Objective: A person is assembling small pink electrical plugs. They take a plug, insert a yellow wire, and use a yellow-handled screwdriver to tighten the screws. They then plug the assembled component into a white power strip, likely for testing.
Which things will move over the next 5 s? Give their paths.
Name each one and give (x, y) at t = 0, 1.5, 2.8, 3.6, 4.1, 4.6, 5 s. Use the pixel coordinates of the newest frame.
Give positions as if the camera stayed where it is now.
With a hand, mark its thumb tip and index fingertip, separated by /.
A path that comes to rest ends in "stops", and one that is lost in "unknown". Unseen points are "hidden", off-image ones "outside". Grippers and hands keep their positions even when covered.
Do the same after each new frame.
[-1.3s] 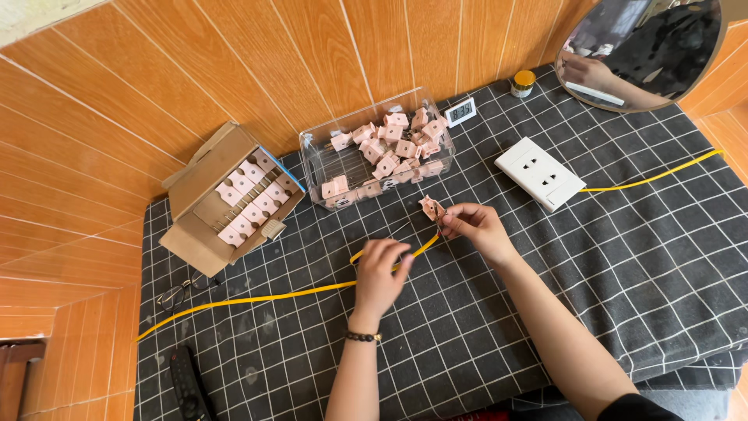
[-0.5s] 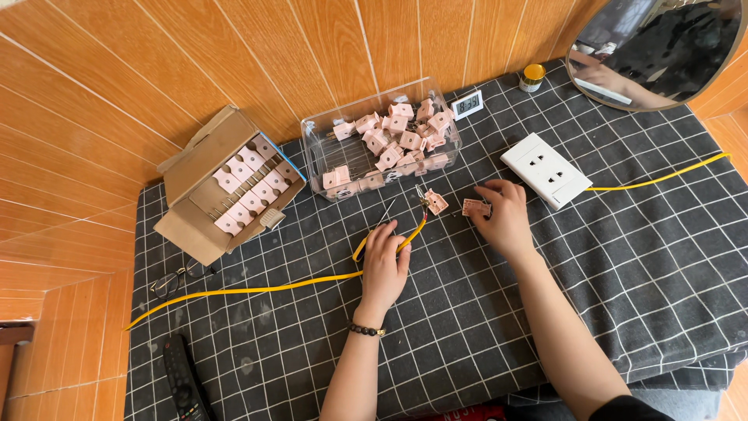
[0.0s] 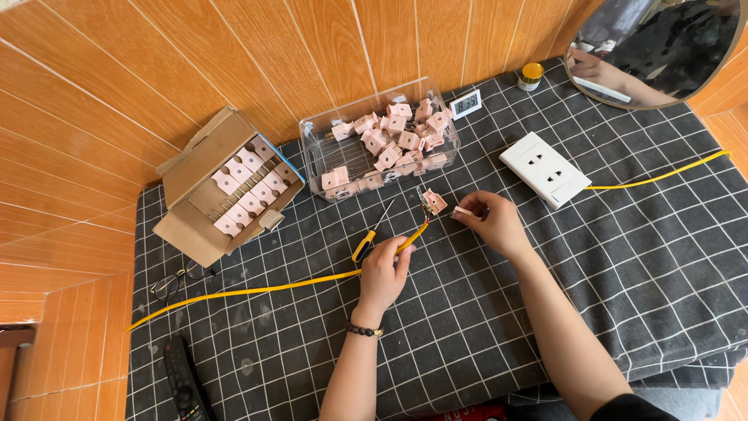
yellow wire with plug prongs: (292, 285) (296, 285) (295, 293) (298, 298) (301, 303) (293, 303) (288, 310)
pink plug shell half: (463, 212) (455, 213) (444, 214) (447, 214) (447, 212) (429, 228) (416, 245)
left hand: (411, 248)/(412, 240) (419, 251)/(417, 241) (410, 249)/(419, 236) (415, 254)/(424, 240) (424, 257)/(432, 241) (413, 246)/(411, 233) (407, 244)/(411, 234)
right hand: (456, 218)/(460, 207) (451, 210)/(442, 207) (443, 222)/(433, 202) (442, 212)/(435, 206) (446, 204)/(436, 199) (424, 226)/(418, 225) (409, 246)/(402, 245)

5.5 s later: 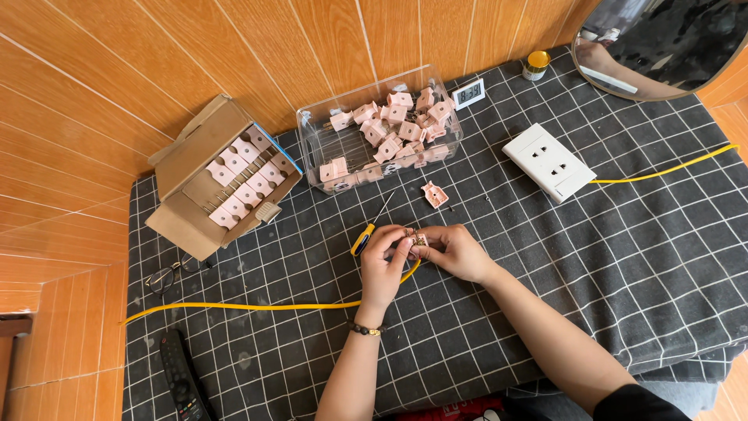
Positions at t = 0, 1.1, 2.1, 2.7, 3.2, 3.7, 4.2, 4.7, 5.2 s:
yellow wire with plug prongs: (286, 308) (292, 305) (292, 303) (295, 287) (294, 282) (293, 285) (290, 287) (288, 294) (288, 293)
pink plug shell half: (434, 194) (434, 194) (434, 194) (434, 194) (425, 195) (415, 204) (407, 231) (407, 235) (393, 231)
pink plug shell half: (417, 241) (427, 225) (430, 226) (442, 208) (441, 207) (433, 212) (436, 216) (434, 218) (430, 218)
left hand: (408, 238)/(411, 230) (424, 242)/(429, 252) (422, 240)/(430, 256) (404, 232)/(409, 236) (412, 234)/(413, 224) (414, 239)/(421, 216) (405, 242)/(396, 226) (405, 244)/(396, 224) (385, 237)/(387, 229)
right hand: (411, 250)/(406, 242) (420, 226)/(412, 225) (417, 223)/(408, 228) (429, 208)/(439, 216) (428, 205)/(438, 214) (422, 213)/(428, 224) (418, 212)/(416, 226) (412, 212)/(407, 228) (421, 213)/(410, 223)

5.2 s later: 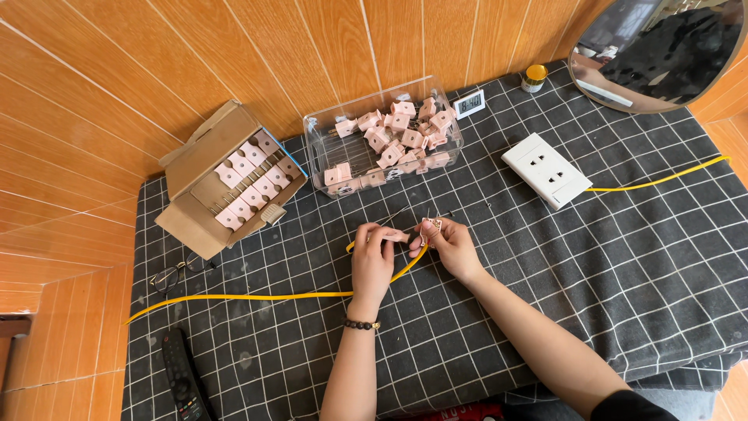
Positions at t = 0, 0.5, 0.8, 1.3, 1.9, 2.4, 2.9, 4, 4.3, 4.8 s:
yellow wire with plug prongs: (292, 296) (292, 297) (293, 297) (292, 299) (292, 304) (292, 304) (293, 304) (289, 326) stops
pink plug shell half: (396, 237) (398, 242) (399, 244) (413, 235) (420, 240) (422, 237) (425, 233) (409, 261) stops
pink plug shell half: (432, 225) (429, 227) (430, 225) (428, 229) (426, 239) (426, 237) (428, 234) (412, 263) stops
left hand: (389, 243)/(390, 236) (406, 253)/(404, 230) (401, 255)/(402, 234) (414, 252)/(411, 234) (422, 254)/(426, 240) (420, 252)/(424, 238) (423, 254)/(426, 235) (413, 251)/(401, 280) (409, 247)/(395, 276) (407, 242)/(407, 269)
right hand: (425, 220)/(413, 229) (415, 222)/(410, 233) (417, 222)/(409, 234) (418, 226)/(416, 238) (415, 240)/(422, 250) (420, 249)/(414, 248) (410, 239)/(409, 239) (406, 278)/(394, 235) (452, 215)/(450, 206) (447, 213)/(450, 209)

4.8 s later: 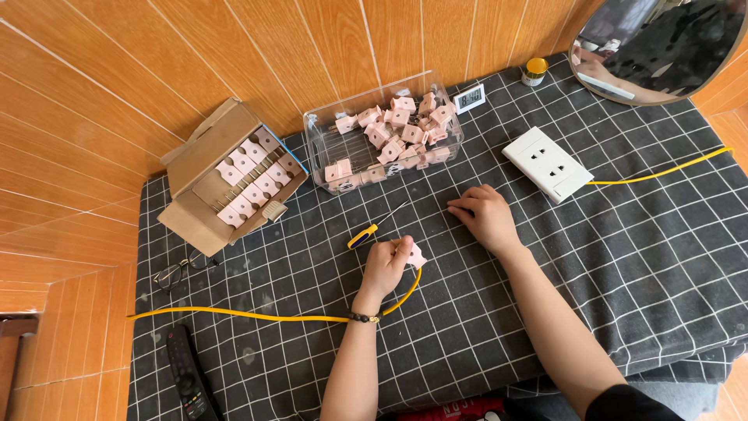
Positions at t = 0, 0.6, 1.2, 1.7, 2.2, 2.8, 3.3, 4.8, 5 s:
yellow wire with plug prongs: (292, 318) (293, 318) (294, 317) (294, 318) (293, 317) (294, 318) (292, 321) (294, 311) (301, 295)
pink plug shell half: (415, 256) (415, 255) (414, 249) (416, 249) (414, 251) (415, 254) (415, 261) (418, 228) (436, 208)
pink plug shell half: (417, 258) (417, 257) (417, 251) (418, 252) (417, 253) (417, 256) (417, 264) (422, 229) (440, 210)
tiny metal nut: (450, 207) (411, 249) hidden hidden hidden hidden hidden hidden hidden
small metal screw: hidden hidden hidden hidden hidden (485, 197) (427, 238) hidden hidden
left hand: (409, 238)/(410, 265) (405, 229)/(414, 258) (406, 229)/(414, 256) (410, 232)/(418, 254) (408, 232)/(414, 258) (408, 234)/(409, 261) (406, 239)/(404, 268) (385, 234)/(375, 233) (377, 241)/(374, 227)
right hand: (449, 208)/(451, 204) (412, 253)/(411, 251) (407, 251)/(403, 235) (407, 255)/(403, 239) (467, 209)/(467, 197) (488, 197)/(490, 194) (431, 235)/(429, 232) (416, 238)/(417, 235) (432, 218)/(433, 216)

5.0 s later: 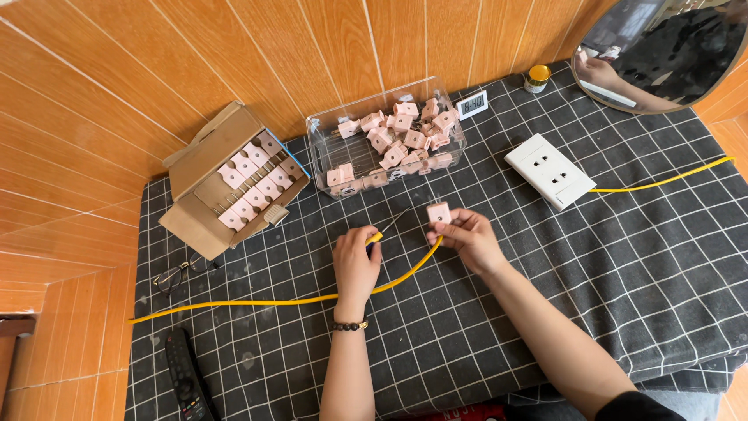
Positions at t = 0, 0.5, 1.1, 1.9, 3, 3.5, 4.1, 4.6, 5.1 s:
pink plug shell half: (438, 214) (451, 200) (447, 203) stops
pink plug shell half: (442, 215) (454, 201) (452, 203) stops
yellow-handled screwdriver: (376, 237) (397, 236) (405, 243) stops
left hand: (378, 246)/(375, 232) (401, 243)/(396, 234) (410, 251)/(403, 237) (401, 242)/(400, 237) (399, 243)/(398, 230) (401, 242)/(396, 227) (405, 244)/(408, 229) (400, 241)/(397, 229) (395, 240)/(386, 225)
right hand: (434, 224)/(435, 221) (444, 210)/(446, 205) (442, 214)/(447, 207) stops

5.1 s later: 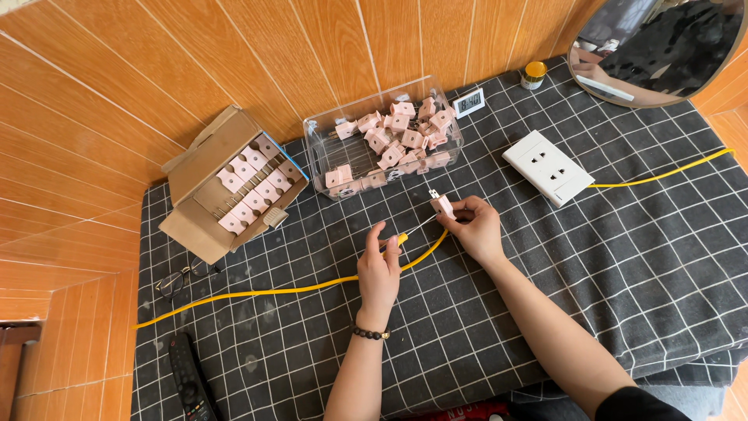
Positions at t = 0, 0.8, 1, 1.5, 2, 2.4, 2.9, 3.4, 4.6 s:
yellow wire with plug prongs: (304, 289) (305, 287) (305, 287) (306, 286) (307, 286) (304, 296) (297, 323) (287, 311) (274, 290)
pink plug shell half: (442, 207) (443, 205) (443, 204) (444, 204) (455, 201) (462, 209) (441, 252) (442, 256) (415, 240)
pink plug shell half: (448, 206) (449, 204) (448, 203) (449, 203) (461, 199) (468, 207) (445, 253) (447, 257) (418, 241)
yellow-handled screwdriver: (402, 237) (405, 237) (406, 238) (409, 238) (376, 227) (370, 238) stops
white power strip: (548, 168) (548, 168) (548, 168) (548, 168) (548, 168) (548, 168) (548, 168) (544, 167) (425, 244)
left hand: (393, 240)/(384, 225) (405, 248)/(417, 241) (406, 248)/(420, 246) (410, 248)/(417, 261) (373, 237)/(378, 236) (467, 281)/(477, 280) (447, 262)/(447, 243) (446, 256)/(442, 242) (439, 237)/(423, 234)
right hand: (437, 218)/(449, 208) (437, 216)/(448, 207) (437, 216)/(448, 207) (438, 215)/(448, 206) (455, 200)/(451, 182) (461, 209)/(454, 192) (436, 226)/(438, 246) (524, 185)/(566, 145) (426, 274)/(420, 216)

